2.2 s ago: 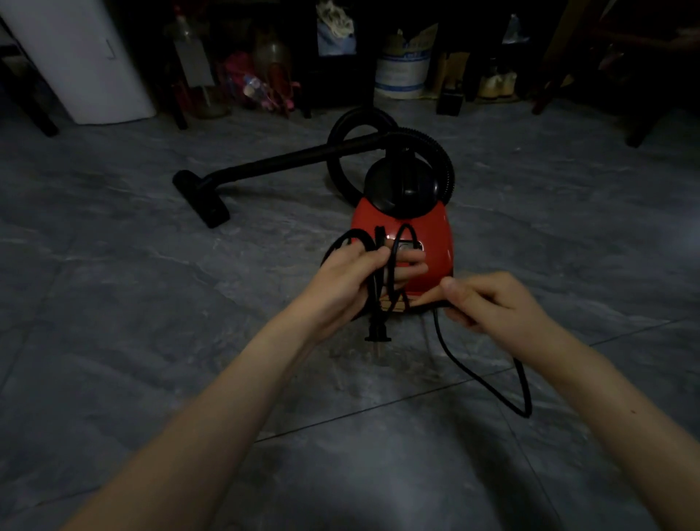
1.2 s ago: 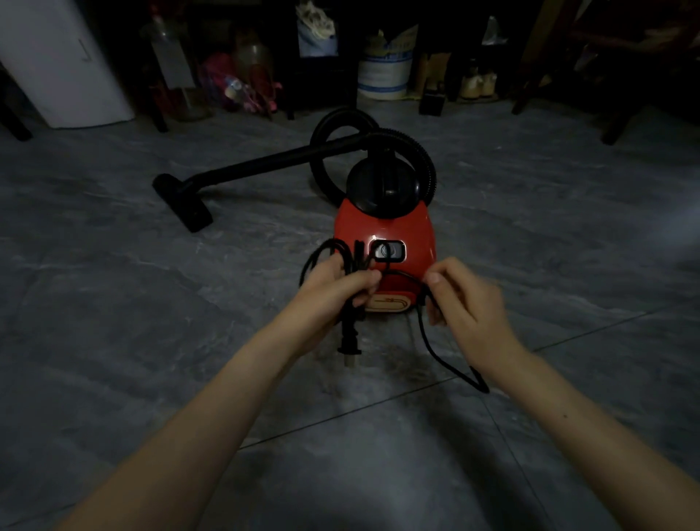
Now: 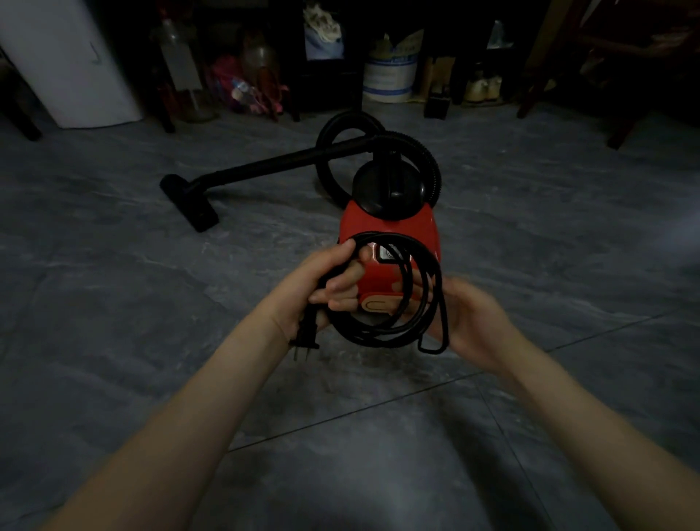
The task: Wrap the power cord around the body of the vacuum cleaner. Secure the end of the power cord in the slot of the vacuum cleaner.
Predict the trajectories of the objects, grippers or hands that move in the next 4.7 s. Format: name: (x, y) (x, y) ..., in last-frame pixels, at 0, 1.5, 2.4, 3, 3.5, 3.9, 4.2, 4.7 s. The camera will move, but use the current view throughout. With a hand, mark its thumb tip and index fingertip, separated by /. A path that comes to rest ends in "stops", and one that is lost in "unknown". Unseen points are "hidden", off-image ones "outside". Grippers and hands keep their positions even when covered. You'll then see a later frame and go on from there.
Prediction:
black power cord: (388, 293) (401, 315) (393, 318) (389, 311) stops
left hand: (358, 240)/(372, 257) (375, 297)/(359, 277) (363, 291)/(361, 280) (361, 289)/(351, 283) (361, 288)/(352, 285) stops
right hand: (431, 279)/(394, 281) (432, 299)/(431, 294) (424, 299)/(418, 294) (418, 296)/(416, 294) (421, 288)/(412, 285) (416, 292)/(414, 290) (416, 290)/(415, 294) (417, 288)/(422, 299)

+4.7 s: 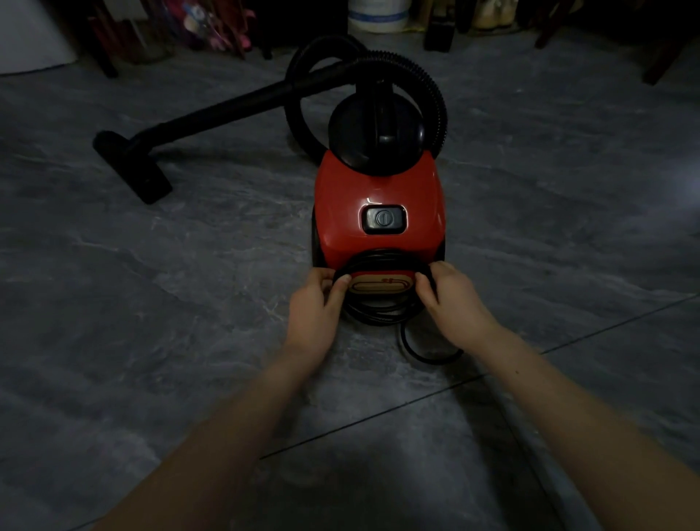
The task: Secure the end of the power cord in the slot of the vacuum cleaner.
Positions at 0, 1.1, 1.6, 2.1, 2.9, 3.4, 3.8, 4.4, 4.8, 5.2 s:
black power cord: (383, 298) (384, 314) stops
left hand: (343, 274)/(338, 274) (338, 291)/(344, 298) (333, 287)/(340, 293) (337, 294)/(346, 301) (332, 287)/(350, 293) (334, 287)/(336, 296) (336, 291)/(336, 290) (342, 283)/(341, 274) (341, 278)/(344, 272) (332, 302)/(338, 289)
right hand: (417, 273)/(423, 288) (423, 288)/(412, 295) (425, 285)/(409, 289) (420, 287)/(409, 284) (420, 286)/(408, 272) (418, 294)/(434, 285) (432, 287)/(423, 277) (429, 277)/(426, 271) (427, 278)/(427, 273) (425, 297)/(423, 292)

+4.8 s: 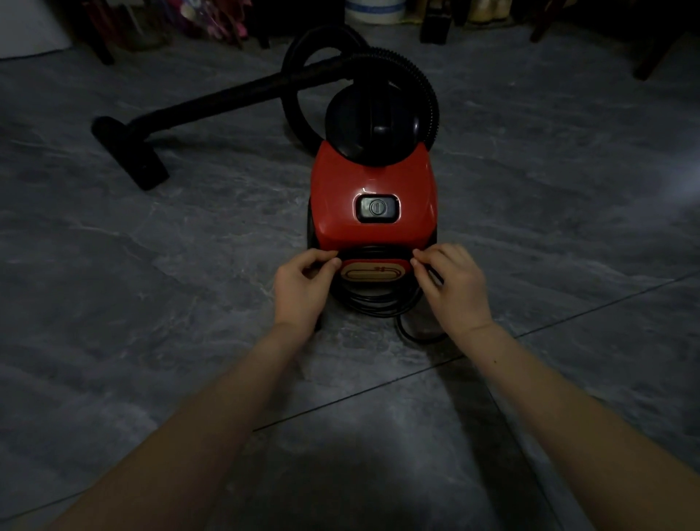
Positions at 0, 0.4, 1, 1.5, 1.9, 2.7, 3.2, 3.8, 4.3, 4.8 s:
left hand: (336, 259)/(339, 253) (327, 282)/(334, 271) (337, 276)/(332, 255) (337, 291)/(331, 274) (340, 286)/(334, 274) (339, 273)/(339, 278) (337, 276)/(338, 278) (346, 295)/(332, 273) (344, 291)/(334, 275) (347, 286)/(338, 275)
right hand: (418, 259)/(418, 255) (416, 278)/(414, 273) (413, 270)/(415, 253) (416, 287)/(417, 267) (415, 286)/(412, 273) (424, 268)/(441, 279) (420, 267)/(430, 283) (416, 287)/(423, 261) (412, 286)/(417, 273) (416, 279)/(419, 271)

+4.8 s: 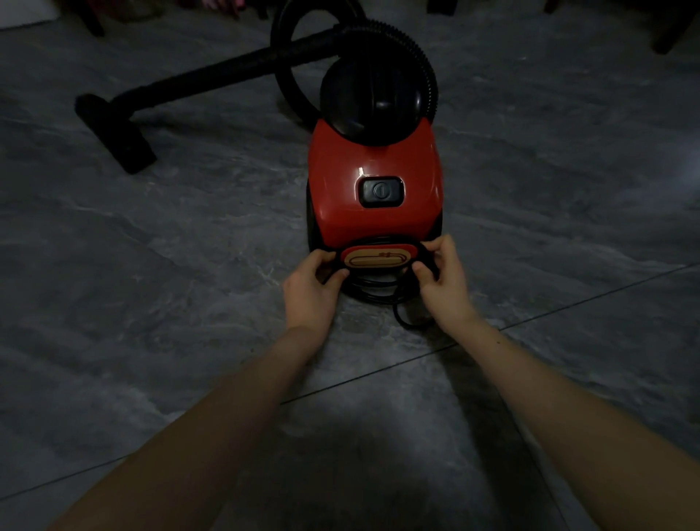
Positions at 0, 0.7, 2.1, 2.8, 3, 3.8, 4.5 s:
left hand: (347, 269)/(337, 258) (343, 277)/(336, 265) (338, 265)/(334, 255) (338, 263)/(335, 254) (338, 265)/(335, 256) (333, 258)/(331, 246) (333, 256)/(332, 247)

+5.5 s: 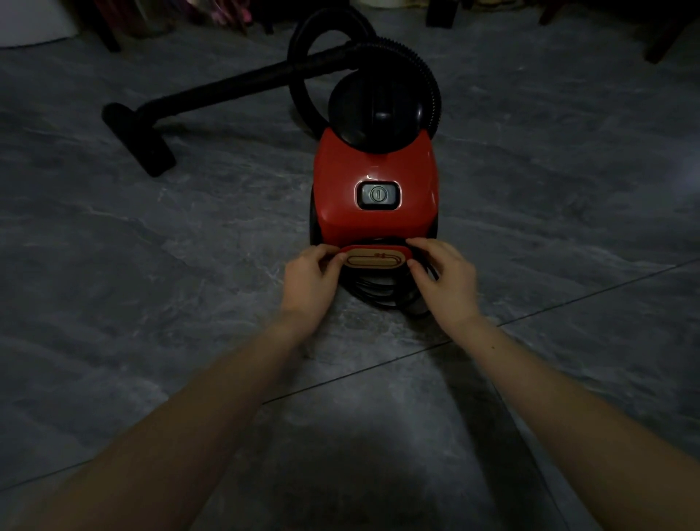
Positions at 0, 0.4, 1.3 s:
right hand: (413, 260)/(409, 239) (420, 257)/(414, 242) (397, 264)/(400, 240)

